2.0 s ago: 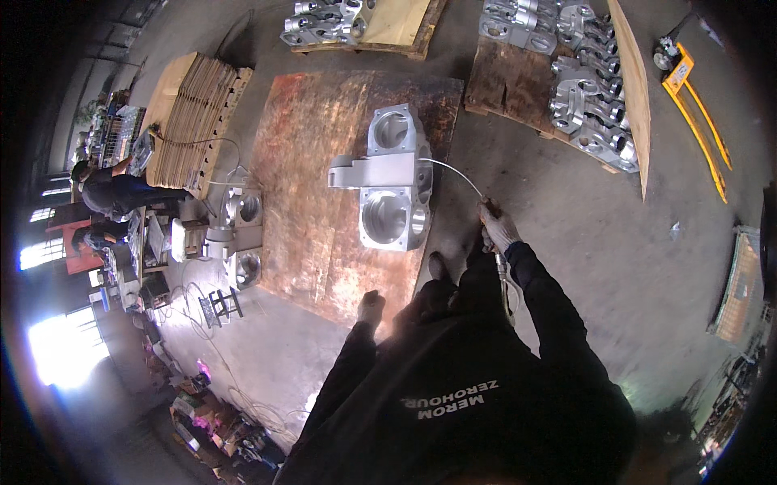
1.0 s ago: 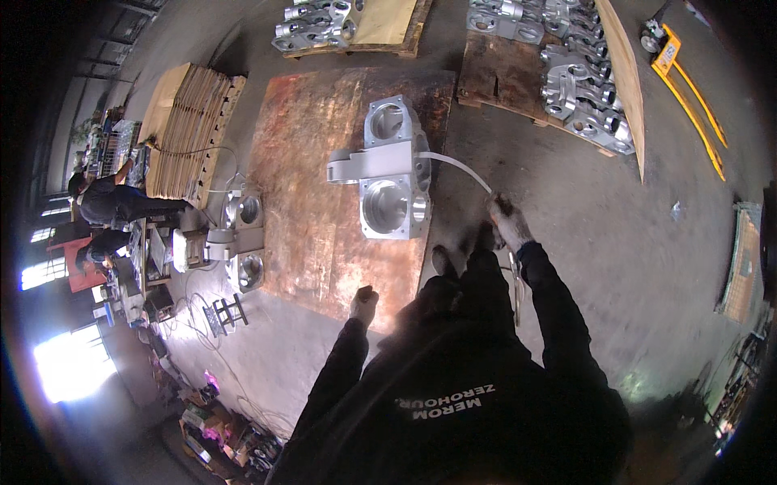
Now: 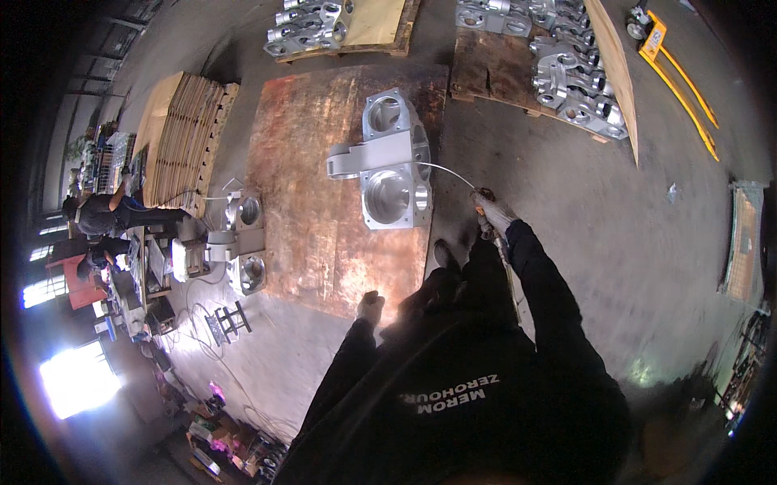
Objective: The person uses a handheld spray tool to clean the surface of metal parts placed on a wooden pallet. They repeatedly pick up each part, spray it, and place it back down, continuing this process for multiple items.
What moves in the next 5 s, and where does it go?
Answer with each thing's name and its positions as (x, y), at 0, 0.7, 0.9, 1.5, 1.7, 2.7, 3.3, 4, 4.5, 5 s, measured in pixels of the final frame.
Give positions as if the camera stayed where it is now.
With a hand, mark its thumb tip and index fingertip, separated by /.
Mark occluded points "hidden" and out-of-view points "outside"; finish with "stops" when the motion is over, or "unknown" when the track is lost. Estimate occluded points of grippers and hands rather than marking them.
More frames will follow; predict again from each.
air blow gun with long curved nozzle: (478, 194) (485, 208) (489, 208) (481, 218) (486, 208) (492, 237) (478, 252) (494, 207) (481, 154) (481, 162)
left hand: (379, 299)/(375, 295) (387, 306)/(383, 303) (394, 301)/(388, 296) (382, 302)/(376, 296) (380, 311)/(376, 306) (378, 311)/(374, 307) (382, 309)/(376, 306) (388, 290)/(382, 286) (395, 281)/(388, 278) (362, 218)/(359, 221)
right hand: (474, 196)/(480, 212) (478, 211)/(483, 227) (483, 209)/(488, 224) (473, 217)/(473, 229) (480, 211)/(481, 221) (487, 238)/(488, 246) (477, 258)/(475, 262) (493, 206)/(491, 207) (474, 158)/(475, 161) (477, 163)/(477, 165)

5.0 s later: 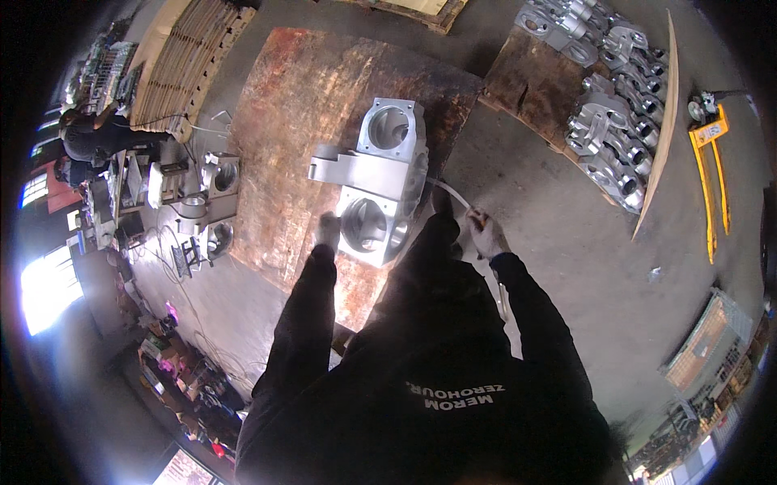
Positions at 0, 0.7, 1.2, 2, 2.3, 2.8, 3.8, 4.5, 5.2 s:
air blow gun with long curved nozzle: (475, 216) (491, 154) (518, 143) (536, 216) (564, 217) (528, 234) (484, 202) (545, 246) (587, 252)
silver cast metal housing: (379, 179) (368, 188) (389, 183) (421, 190) (417, 196) (328, 216) (219, 234) (227, 226) (242, 213)
left hand: (336, 217)/(332, 216) (312, 186)/(311, 194) (337, 173)/(344, 177) (363, 190)/(376, 187) (382, 191)/(401, 198) (294, 214)/(307, 213) (208, 242)/(213, 238) (234, 238)/(233, 242) (445, 180)/(441, 177)
right hand: (470, 217)/(470, 215) (487, 162)/(488, 155) (514, 157)/(517, 147) (541, 225)/(533, 217) (563, 224)/(558, 213) (525, 237)/(524, 225) (483, 210)/(485, 199) (535, 254)/(538, 244) (582, 253)/(583, 247)

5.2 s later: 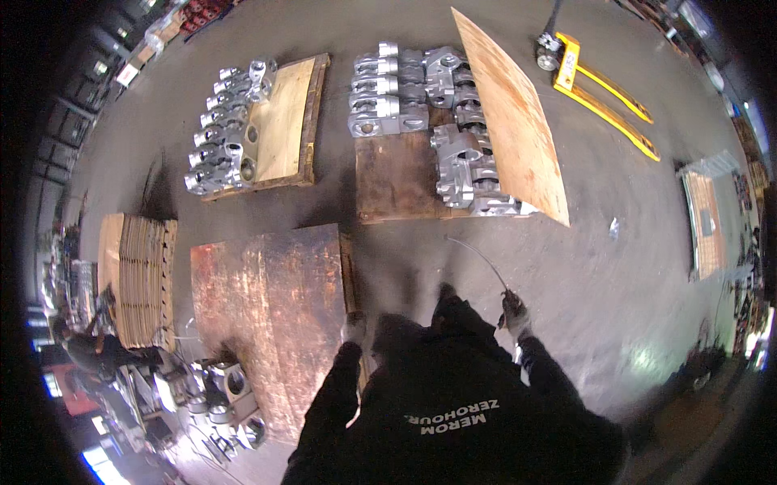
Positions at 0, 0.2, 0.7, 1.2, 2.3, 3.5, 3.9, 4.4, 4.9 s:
air blow gun with long curved nozzle: (509, 297) (522, 301) (550, 341) (561, 320) hidden (526, 253) (524, 275) (506, 252) (476, 292)
silver cast metal housing: (455, 164) (455, 164) (455, 164) (454, 159) (369, 216) (341, 400) (323, 390) stops
left hand: (361, 316)/(359, 315) (373, 276)/(377, 280) (453, 186)/(457, 192) (456, 164)/(467, 165) (374, 240)/(365, 250) (332, 433)/(330, 431) (303, 365)/(300, 363) (356, 152)/(354, 148) (389, 113)/(381, 124)
right hand: (503, 302)/(504, 295) (513, 308)/(514, 300) (540, 342)/(538, 345) (546, 310)/(544, 319) (529, 252)/(529, 260) (519, 261)/(523, 259) (510, 274)/(512, 273) (502, 249)/(499, 258) (468, 284)/(473, 292)

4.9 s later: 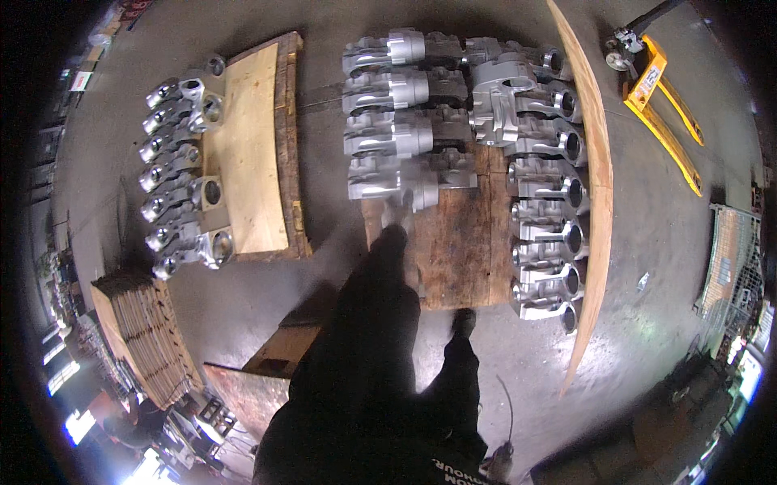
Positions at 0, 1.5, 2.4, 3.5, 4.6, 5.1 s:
air blow gun with long curved nozzle: (504, 451) hidden (441, 481) outside outside outside
silver cast metal housing: (373, 471) (373, 471) (373, 471) (373, 471) (371, 472) (364, 453)
silver cast metal housing: (412, 182) (337, 437) (351, 441) stops
left hand: (407, 193)/(391, 196) (328, 433)/(323, 431) outside outside outside outside
right hand: (499, 447)/(501, 443) (546, 384)/(546, 377) outside/(444, 477) outside outside outside

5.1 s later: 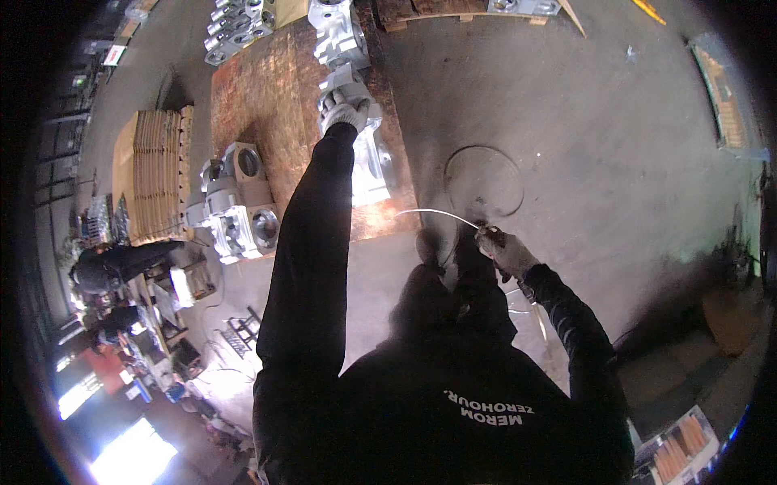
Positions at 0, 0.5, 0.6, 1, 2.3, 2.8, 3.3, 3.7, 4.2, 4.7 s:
air blow gun with long curved nozzle: (487, 234) (468, 216) (475, 207) (480, 213) (478, 199) (464, 172) (471, 161) (469, 161) (452, 167) (471, 172)
left hand: (367, 102)/(329, 88) (365, 112)/(328, 92) (362, 114)/(325, 93) (360, 117)/(324, 93) (361, 119)/(326, 96) (365, 118)/(331, 95) (366, 123)/(332, 99) (359, 105)/(321, 100) (348, 98)/(326, 90) (346, 99)/(332, 98)
right hand: (488, 230)/(490, 237) (466, 217)/(465, 236) (468, 209)/(468, 229) (476, 216)/(475, 223) (477, 201)/(474, 211) (460, 173)/(466, 190) (470, 159)/(473, 176) (461, 161)/(464, 177) (446, 166)/(453, 181) (465, 178)/(464, 179)

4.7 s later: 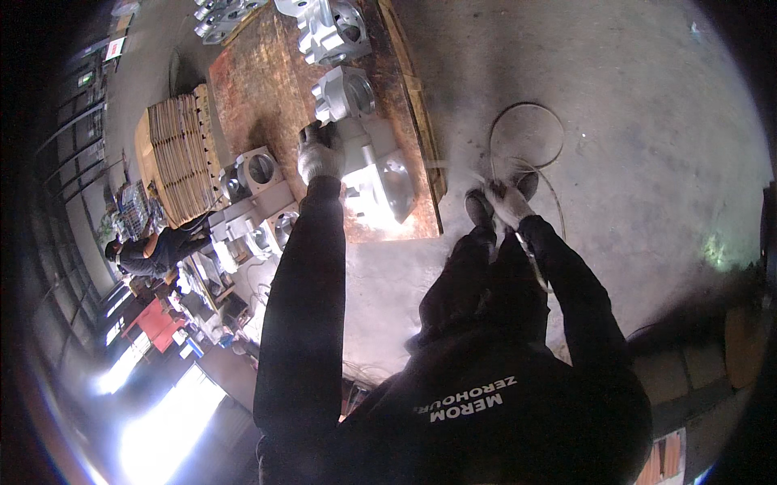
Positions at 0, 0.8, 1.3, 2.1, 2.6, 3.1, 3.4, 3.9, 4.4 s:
air blow gun with long curved nozzle: (493, 186) (488, 204) (496, 200) (445, 140) (465, 138) (417, 76) (428, 76) (463, 92) (462, 136)
silver cast metal housing: (364, 144) (364, 147) (362, 148) (358, 145) (354, 150) (336, 157) (348, 154) (354, 142) (359, 137)
right hand: (484, 194)/(485, 190) (486, 204)/(489, 218) (494, 206)/(495, 219) (440, 142)/(450, 161) (460, 149)/(466, 143) (412, 86)/(427, 74) (418, 87)/(426, 85) (452, 104)/(453, 109) (455, 137)/(457, 153)

